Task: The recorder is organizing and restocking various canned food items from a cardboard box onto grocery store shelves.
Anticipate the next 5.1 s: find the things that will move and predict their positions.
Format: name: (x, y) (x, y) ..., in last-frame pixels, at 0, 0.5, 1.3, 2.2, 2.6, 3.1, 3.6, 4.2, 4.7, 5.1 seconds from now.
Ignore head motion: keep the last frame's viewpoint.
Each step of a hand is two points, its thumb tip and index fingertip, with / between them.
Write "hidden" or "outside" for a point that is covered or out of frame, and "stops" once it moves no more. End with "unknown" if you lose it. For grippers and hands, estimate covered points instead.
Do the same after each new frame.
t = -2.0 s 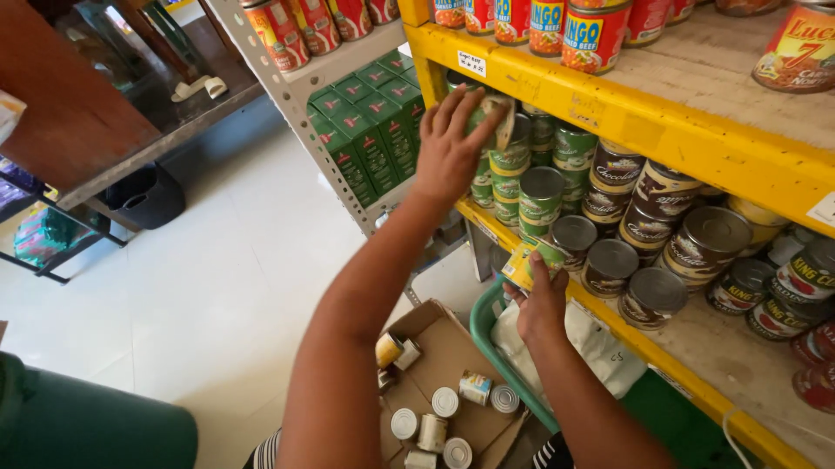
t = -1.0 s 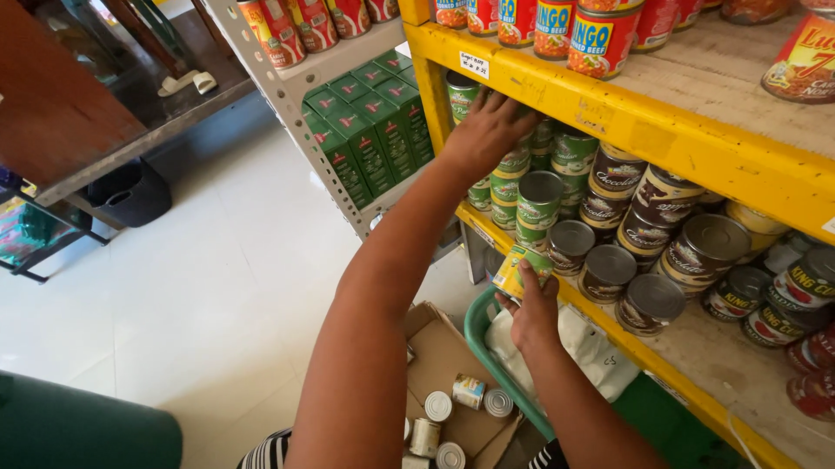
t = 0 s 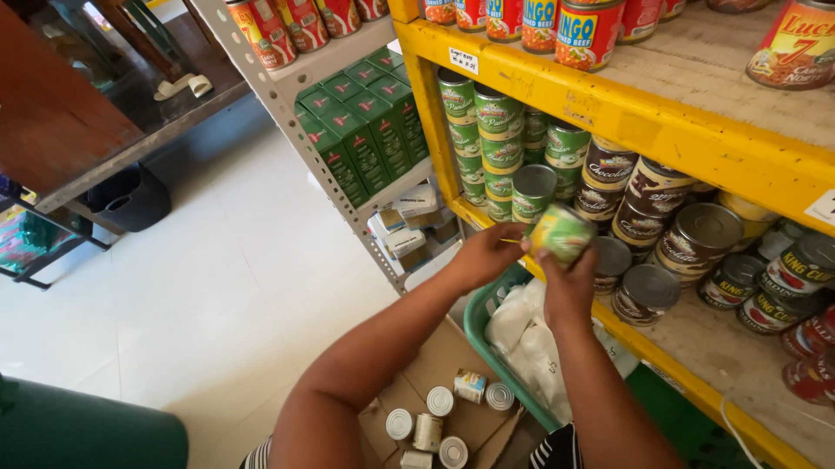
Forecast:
green-label can: (561, 236) (535, 215) hidden hidden hidden hidden hidden hidden hidden hidden
green-label can: (399, 425) (399, 425) (399, 425) (399, 425) (399, 425) (399, 425) (399, 425) (392, 388) (393, 380) (412, 347)
left hand: (527, 247)/(521, 227) (551, 232)/(510, 200) (596, 106)/(566, 100) (615, 69)/(627, 61) (600, 123)/(611, 118) (422, 314)/(424, 315) (418, 421)/(411, 428) (417, 414)/(392, 387) (425, 393)/(401, 375) (461, 380)/(446, 349)
right hand: (544, 250)/(571, 223) (524, 260)/(571, 218) (533, 256)/(558, 229) (535, 264)/(545, 242) (534, 268)/(544, 248) (489, 329)/(488, 303) (475, 358)/(473, 330) (477, 352)/(476, 323) stops

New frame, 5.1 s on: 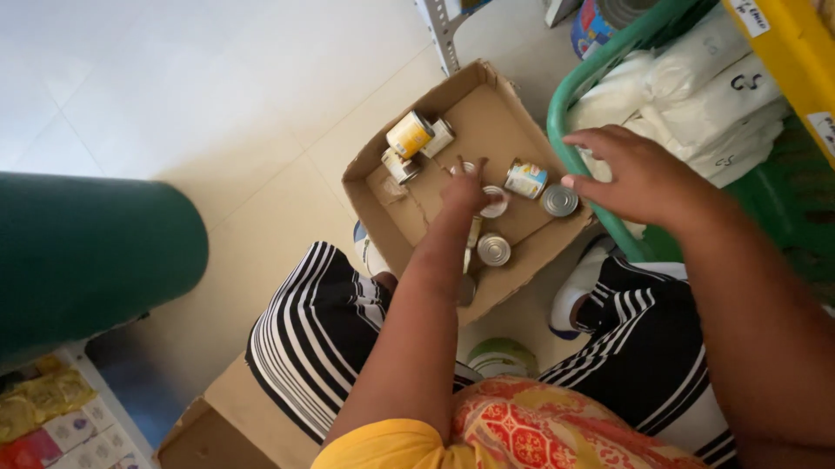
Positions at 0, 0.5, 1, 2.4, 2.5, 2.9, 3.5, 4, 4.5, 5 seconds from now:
green-label can: (462, 172) (478, 181) (496, 122) hidden hidden hidden hidden hidden hidden hidden
green-label can: (493, 202) (497, 182) (549, 134) (831, 39) (828, 39) (817, 41) outside outside outside outside
left hand: (499, 200)/(482, 161) (489, 198)/(469, 173) (457, 148)/(505, 110) outside outside outside outside outside outside outside
right hand: (567, 187)/(566, 139) (568, 184)/(568, 136) (568, 180)/(596, 85) (833, 40)/outside (834, 39)/outside (821, 42)/outside outside outside/(804, 9) (812, 26)/outside outside

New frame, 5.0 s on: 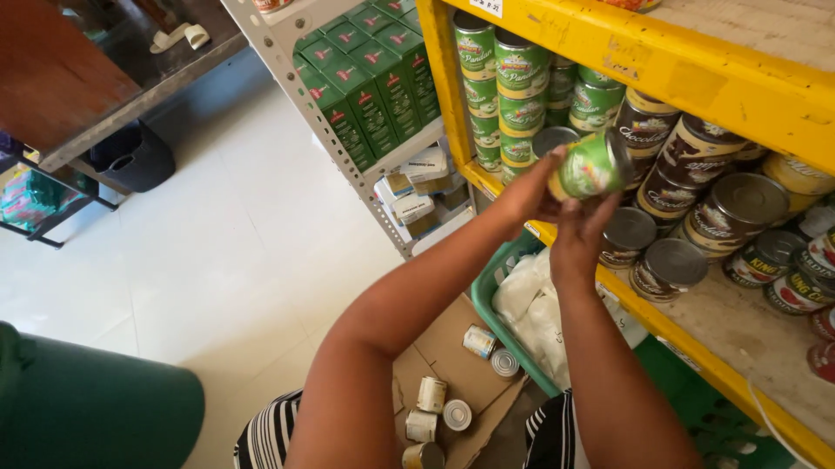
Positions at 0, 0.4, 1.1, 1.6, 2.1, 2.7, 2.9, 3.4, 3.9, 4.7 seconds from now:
green-label can: (591, 165) (589, 169) (556, 121) (571, 114) stops
brown chocolate can: (421, 426) (421, 426) (421, 426) (421, 426) (421, 426) (421, 426) (422, 412) (424, 381) (415, 388) (447, 276)
left hand: (556, 147)/(567, 167) (593, 211)/(559, 151) (555, 160)/(524, 124) (554, 164)/(527, 135) (428, 304)/(425, 303) (424, 367)/(424, 362) (425, 385)/(430, 375) (444, 394)/(415, 374) (413, 372)/(426, 377) (436, 270)/(465, 264)
right hand: (571, 199)/(615, 173) (566, 197)/(619, 183) (539, 207)/(568, 164) (546, 208)/(567, 161) (539, 228)/(541, 201) (469, 311)/(468, 283) (477, 299)/(478, 274) (474, 285)/(477, 260) (477, 287)/(479, 260) (473, 316)/(481, 259)

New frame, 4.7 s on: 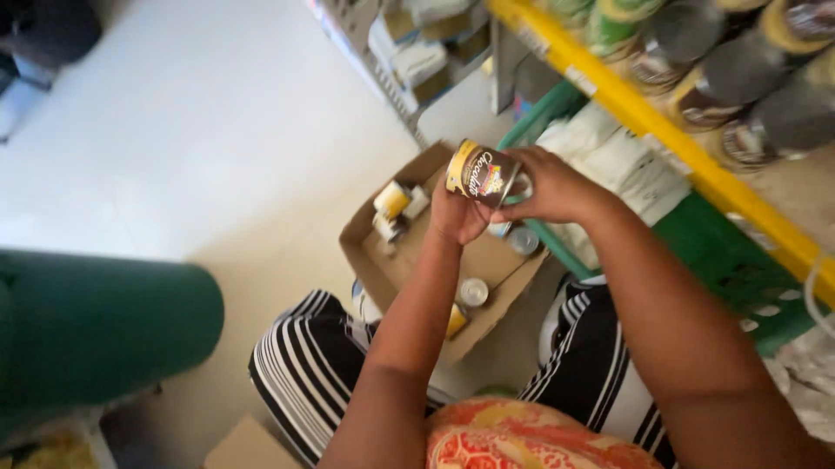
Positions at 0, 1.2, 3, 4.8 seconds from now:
brown chocolate can: (483, 173) outside hidden hidden
left hand: (456, 165)/(492, 156) (668, 80)/(669, 30) (459, 222)/(459, 229) (547, 157)/(548, 143)
right hand: (504, 217)/(511, 148) (683, 38)/outside unknown

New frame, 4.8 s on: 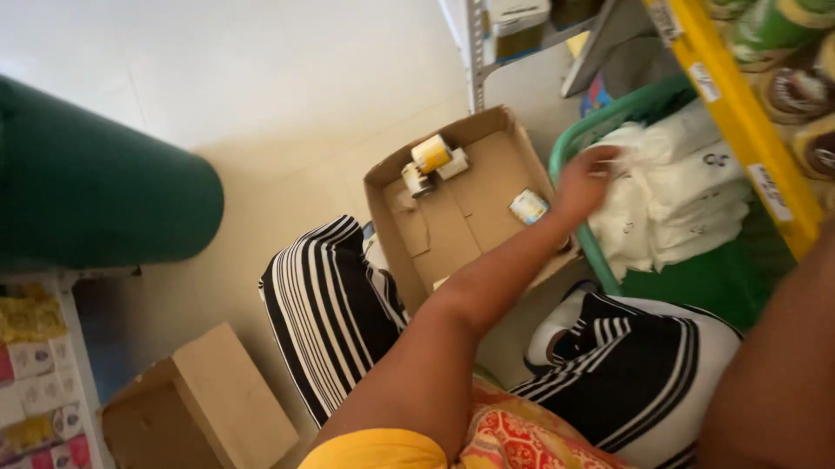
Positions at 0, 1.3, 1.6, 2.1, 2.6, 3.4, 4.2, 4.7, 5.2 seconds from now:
yellow-label can: (432, 154) (478, 134) (569, 136) (718, 172) (770, 255) outside hidden hidden hidden
cream and brown can: (417, 180) (417, 180) (417, 180) (417, 180) (417, 180) (417, 180) (417, 180) (440, 168) (464, 137)
left hand: (608, 168)/(615, 153) (458, 135)/(486, 133) (529, 121)/(602, 136) (700, 197)/(698, 163) (575, 188)/(579, 172) (466, 202)/(464, 186) (425, 162)/(416, 159) (435, 171)/(431, 149) (475, 151)/(444, 120)

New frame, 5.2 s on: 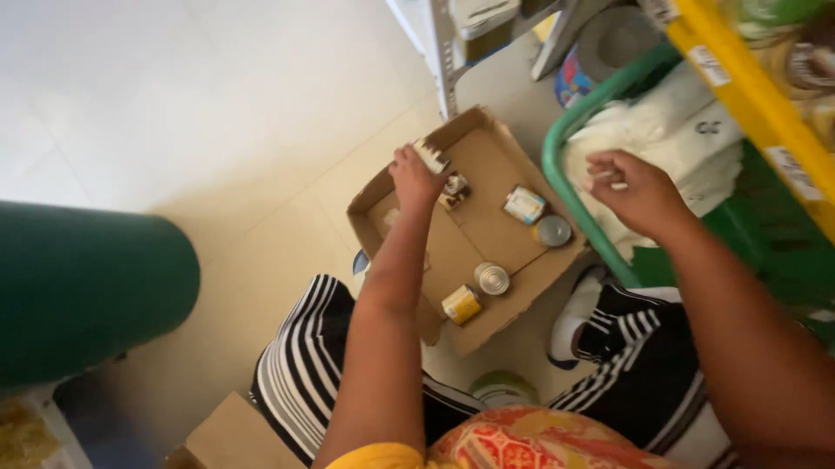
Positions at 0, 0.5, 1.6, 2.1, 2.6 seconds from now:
cream and brown can: (429, 159) (639, 123) outside hidden hidden
brown chocolate can: (454, 191) hidden (455, 198) (461, 211) (485, 190)
left hand: (446, 174)/(408, 149) (609, 177)/(652, 91) (464, 206)/(453, 182) (472, 219)/(450, 194) (498, 212)/(485, 182)
right hand: (586, 188)/(590, 164) (666, 146)/(644, 106) outside unknown

